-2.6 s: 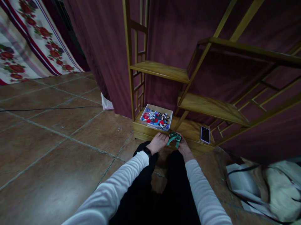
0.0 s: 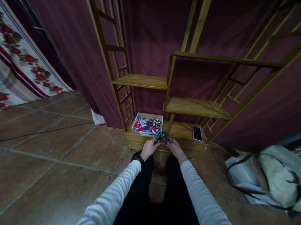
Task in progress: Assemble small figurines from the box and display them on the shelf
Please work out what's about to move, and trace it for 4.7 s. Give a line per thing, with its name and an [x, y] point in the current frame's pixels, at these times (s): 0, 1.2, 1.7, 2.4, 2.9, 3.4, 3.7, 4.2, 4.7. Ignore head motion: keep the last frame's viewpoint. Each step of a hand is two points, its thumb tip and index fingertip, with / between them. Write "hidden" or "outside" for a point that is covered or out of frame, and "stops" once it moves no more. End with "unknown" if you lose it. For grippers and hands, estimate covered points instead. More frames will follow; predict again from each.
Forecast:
left hand: [159, 144]/[158, 143] [158, 138]/[156, 141] [160, 139]/[157, 140] [160, 140]/[160, 138] [162, 142]/[164, 140] [159, 139]/[160, 139] [159, 139]/[159, 139] [157, 138]/[159, 137] [158, 139]/[158, 136]

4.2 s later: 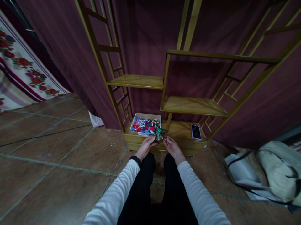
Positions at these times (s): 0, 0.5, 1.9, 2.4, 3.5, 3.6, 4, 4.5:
right hand: [167, 139]/[168, 138] [167, 139]/[169, 137] [161, 142]/[161, 138] [160, 143]/[160, 141] [161, 143]/[162, 137] [161, 142]/[161, 137] [161, 141]/[162, 139] [163, 142]/[164, 139]

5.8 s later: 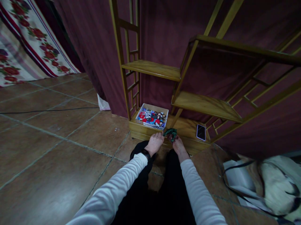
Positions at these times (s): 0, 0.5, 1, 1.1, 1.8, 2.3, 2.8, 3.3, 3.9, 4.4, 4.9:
green and brown figurine: [171, 134] [171, 133] [169, 131] [168, 130] [167, 129] [168, 128] [167, 128] [167, 128] [170, 131] [173, 133] [173, 134]
left hand: [162, 139]/[164, 134] [161, 138]/[164, 134] [160, 136]/[161, 134] [161, 135]/[161, 133] [161, 135]/[162, 132] [161, 135]/[162, 131] [162, 135]/[162, 131] [162, 135]/[162, 131] [165, 137]/[165, 132] [167, 140]/[167, 135] [167, 141]/[167, 136]

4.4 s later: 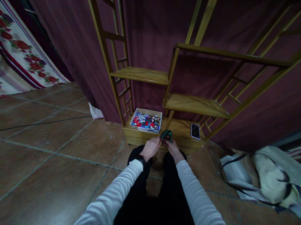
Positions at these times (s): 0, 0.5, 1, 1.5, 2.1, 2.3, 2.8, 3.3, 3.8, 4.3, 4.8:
green and brown figurine: [167, 135] [167, 137] [167, 136] [163, 132] [161, 131] [164, 132] [199, 102] [291, 7] [260, 29] [255, 36] [256, 37]
left hand: [161, 143]/[161, 138] [162, 144]/[162, 139] [161, 142]/[160, 140] [158, 139]/[158, 137] [158, 138]/[158, 135] [161, 139]/[160, 137] [197, 112]/[189, 108] [284, 29]/[271, 27] [257, 43]/[250, 38] [245, 50]/[244, 45] [243, 51]/[239, 47]
right hand: [164, 141]/[166, 138] [165, 141]/[167, 137] [164, 141]/[167, 138] [165, 140]/[166, 138] [166, 140]/[166, 139] [166, 141]/[167, 141] [207, 117]/[206, 112] [299, 30]/[294, 29] [262, 45]/[261, 45] [256, 53]/[256, 51] [257, 52]/[257, 53]

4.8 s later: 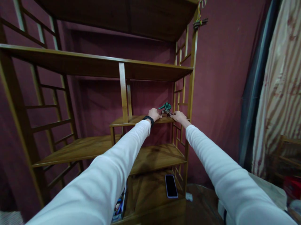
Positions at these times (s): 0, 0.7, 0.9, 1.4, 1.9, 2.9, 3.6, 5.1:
silver-white figurine: [96, 203] [96, 203] [96, 203] [96, 203] [93, 205] outside outside outside
left hand: [162, 118]/[159, 116] outside outside [77, 209]/[79, 209] [74, 218]/[77, 216] outside outside outside
right hand: [171, 117]/[173, 116] [150, 195]/[148, 194] [121, 219]/[120, 219] [103, 203]/[101, 205] [97, 207]/[95, 210] outside outside outside

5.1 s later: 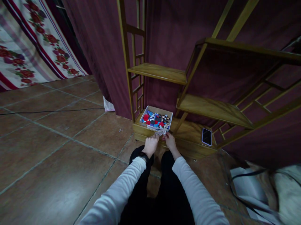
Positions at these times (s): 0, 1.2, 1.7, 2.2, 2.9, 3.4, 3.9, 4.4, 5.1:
left hand: [157, 140]/[158, 138] [156, 141]/[157, 140] [155, 141]/[156, 140] [156, 137]/[155, 138] [155, 134]/[154, 134] [157, 136]/[158, 137] [163, 138]/[161, 139] [162, 136]/[161, 138] [159, 136]/[159, 135]

